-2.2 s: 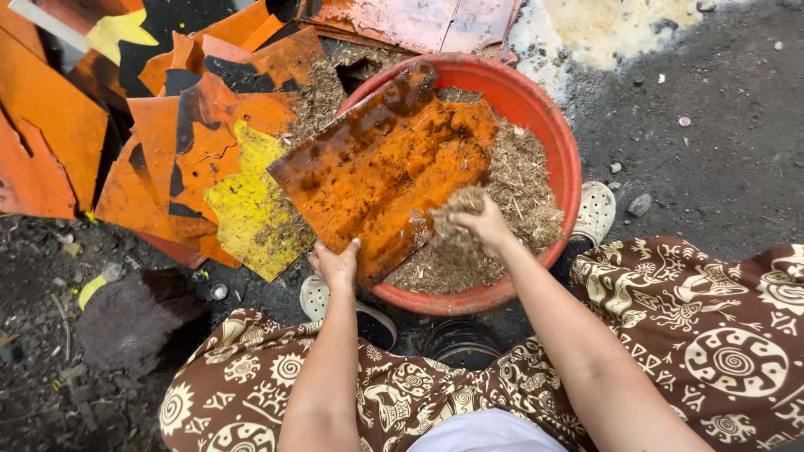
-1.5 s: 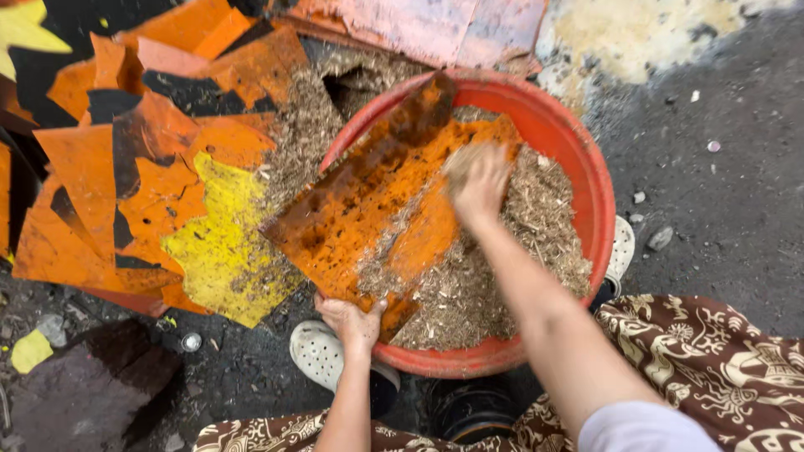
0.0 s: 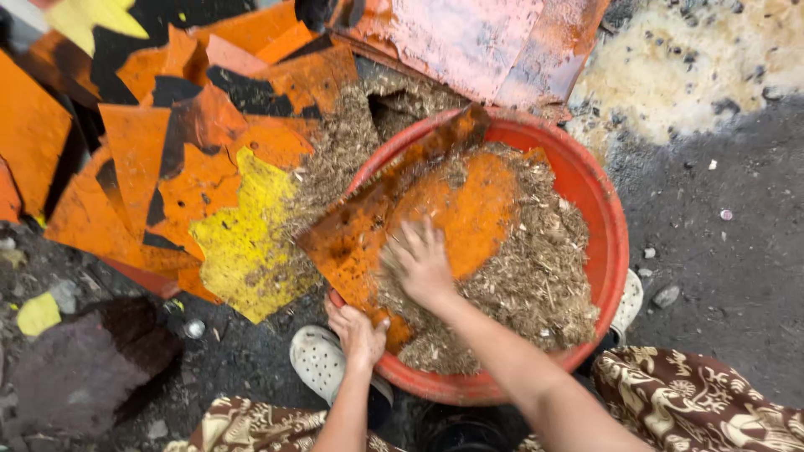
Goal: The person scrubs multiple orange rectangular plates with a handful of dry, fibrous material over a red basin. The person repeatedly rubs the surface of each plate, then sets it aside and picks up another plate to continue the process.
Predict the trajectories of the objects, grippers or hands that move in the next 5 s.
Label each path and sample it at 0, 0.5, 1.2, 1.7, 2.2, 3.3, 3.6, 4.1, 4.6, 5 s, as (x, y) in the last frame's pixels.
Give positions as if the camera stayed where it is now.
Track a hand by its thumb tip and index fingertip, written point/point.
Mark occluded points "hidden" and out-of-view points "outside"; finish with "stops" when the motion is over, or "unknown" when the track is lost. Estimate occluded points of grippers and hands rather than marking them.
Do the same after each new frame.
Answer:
orange and brown rectangular plate: (415, 226) (414, 221) (408, 211) (409, 213) (408, 220) (383, 233) (346, 271) (352, 296) (379, 290) (380, 272)
handful of brown sawdust: (402, 261) (398, 271) (461, 246) (481, 237) (483, 240) (532, 258) (532, 236) (486, 197) (433, 222) (391, 162)
left hand: (391, 318)/(342, 306) (384, 316)/(336, 306) (385, 317)/(334, 306) (385, 317)/(338, 307) (388, 320)/(342, 314) (329, 307)/(312, 297) (257, 307)/(235, 294) (264, 330)/(247, 310) (320, 330)/(257, 274) (331, 324)/(288, 259)
right hand: (405, 251)/(403, 227) (415, 269)/(403, 235) (459, 246)/(486, 221) (480, 256)/(494, 216) (461, 242)/(490, 212) (516, 261)/(538, 246) (527, 230)/(544, 221) (470, 206)/(496, 168) (429, 246)/(434, 202) (389, 171)/(383, 150)

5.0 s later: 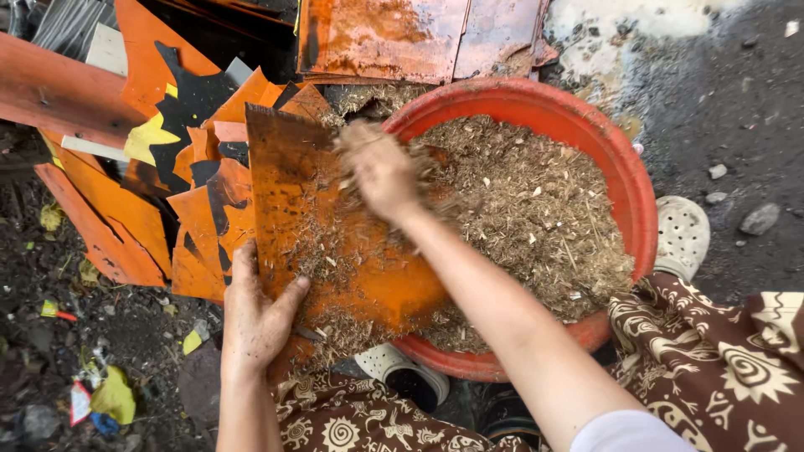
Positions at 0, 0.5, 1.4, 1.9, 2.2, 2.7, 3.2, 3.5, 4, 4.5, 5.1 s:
orange and brown rectangular plate: (342, 239) (339, 233) (361, 233) (369, 242) (367, 311) (379, 337) (395, 323) (373, 263) (367, 239) (366, 229) (355, 219)
handful of brown sawdust: (362, 153) (368, 152) (483, 149) (306, 260) (312, 205) (366, 110) (381, 178) (439, 241) (421, 232) (377, 263) (329, 269)
left hand: (302, 283)/(261, 239) (295, 281)/(262, 245) (299, 270)/(258, 231) (327, 297)/(294, 240) (333, 329)/(292, 271) (354, 361)/(322, 307) (353, 341)/(320, 288) (341, 321)/(306, 266) (291, 249)/(309, 232) (295, 232)/(311, 214) (279, 225)/(284, 211)
right hand: (360, 161)/(354, 146) (376, 161)/(375, 155) (475, 170)/(489, 129) (317, 266)/(307, 231) (305, 220)/(296, 190) (363, 120)/(363, 82) (384, 195)/(378, 174) (419, 228)/(420, 205) (395, 224)/(395, 194) (357, 272)/(360, 231) (335, 290)/(334, 267)

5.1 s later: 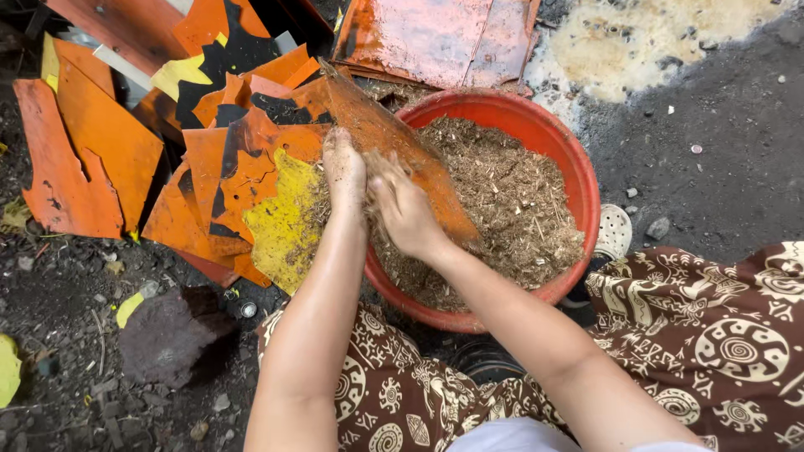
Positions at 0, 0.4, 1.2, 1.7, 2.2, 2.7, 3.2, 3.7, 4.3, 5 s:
orange and brown rectangular plate: (396, 161) (398, 167) (389, 178) (452, 133) (448, 158) (436, 180) (430, 172) (394, 185) (403, 189) (408, 178)
handful of brown sawdust: (382, 176) (378, 173) (428, 228) (539, 147) (551, 98) (512, 106) (435, 157) (412, 157) (497, 201) (464, 187)
left hand: (341, 141)/(336, 142) (339, 144)/(329, 139) (337, 149)/(316, 130) (330, 117)/(311, 104) (329, 205)/(324, 194) (380, 221)/(385, 167) (396, 212)/(384, 173) (338, 177)/(336, 191) (334, 174)/(329, 165) (352, 157)/(341, 149)
right hand: (387, 188)/(380, 181) (384, 191)/(380, 177) (419, 261)/(418, 214) (516, 170)/(516, 136) (521, 133)/(512, 89) (493, 111)/(512, 85) (452, 164)/(464, 134) (407, 158)/(417, 135) (497, 212)/(501, 185) (449, 184)/(452, 176)

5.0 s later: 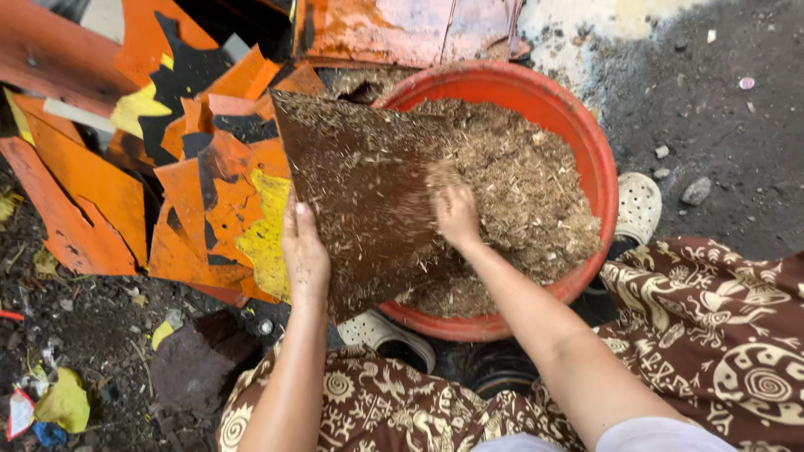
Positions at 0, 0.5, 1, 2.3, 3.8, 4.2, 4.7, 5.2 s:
orange and brown rectangular plate: (371, 201) (380, 183) (384, 180) (398, 214) (391, 160) (390, 163) (388, 171) (357, 202)
handful of brown sawdust: (443, 182) (468, 151) (465, 118) (362, 66) (375, 208) (401, 243) (384, 255) (440, 229)
left hand: (298, 201)/(290, 187) (310, 201)/(295, 182) (329, 207)/(308, 191) (386, 214)/(344, 167) (333, 170)/(356, 168) (338, 163)/(342, 153) (334, 172)/(337, 162) (291, 216)/(282, 206)
right hand: (425, 184)/(428, 171) (447, 165)/(453, 159) (457, 123)/(458, 123) (370, 110)/(363, 79) (373, 244)/(366, 227) (385, 280)/(386, 265) (381, 274)/(384, 262) (420, 238)/(426, 225)

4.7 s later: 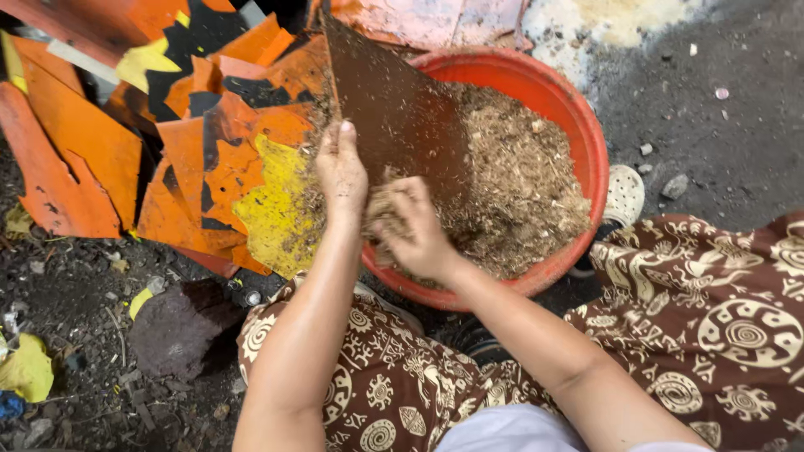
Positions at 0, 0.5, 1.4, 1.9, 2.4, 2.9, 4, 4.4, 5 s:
orange and brown rectangular plate: (396, 132) (359, 166) (372, 168) (367, 162) (374, 171) (379, 170) (330, 157) (326, 167) (335, 169)
handful of brown sawdust: (386, 211) (436, 201) (439, 100) (435, 97) (413, 102) (358, 120) (474, 185) (367, 156) (384, 134)
left hand: (344, 125)/(346, 118) (294, 170)/(284, 161) (359, 222)/(294, 183) (367, 220)/(296, 182) (375, 222)/(303, 187) (374, 225)/(304, 190) (272, 179)/(248, 178) (279, 189)/(264, 181) (312, 194)/(271, 170)
right hand: (382, 228)/(385, 218) (417, 209)/(422, 197) (415, 107)/(425, 82) (421, 108)/(414, 81) (409, 98)/(415, 92) (361, 104)/(369, 91) (478, 205)/(461, 176) (364, 165)/(367, 158) (392, 149)/(395, 152)

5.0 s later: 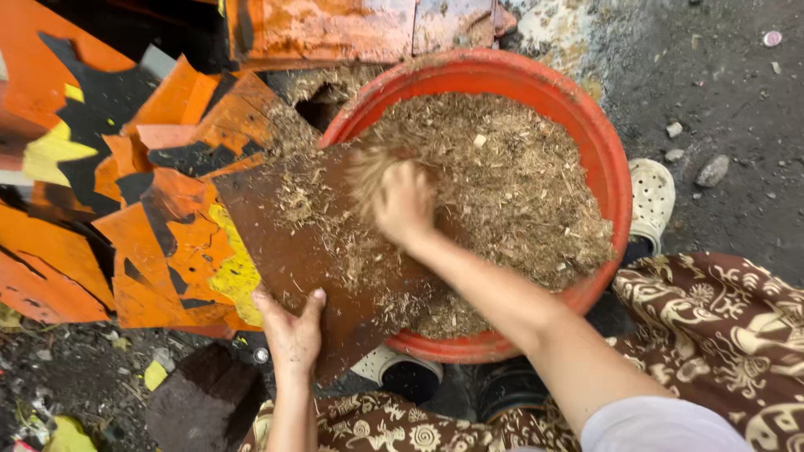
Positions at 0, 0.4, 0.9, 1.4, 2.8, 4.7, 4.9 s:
orange and brown rectangular plate: (337, 251) (329, 251) (335, 241) (337, 220) (349, 230) (382, 213) (377, 220)
handful of brown sawdust: (379, 178) (395, 157) (386, 183) (472, 229) (494, 221) (477, 114) (381, 154)
left hand: (320, 295)/(264, 277) (318, 292)/(274, 275) (321, 278)/(259, 268) (319, 270)/(260, 255) (318, 286)/(271, 271) (382, 283)/(292, 268) (380, 284)/(291, 271)
right hand: (393, 196)/(397, 195) (390, 166)/(399, 166) (388, 189)/(385, 182) (451, 235)/(456, 226) (484, 233)/(495, 219) (450, 108)/(463, 97) (388, 172)/(385, 154)

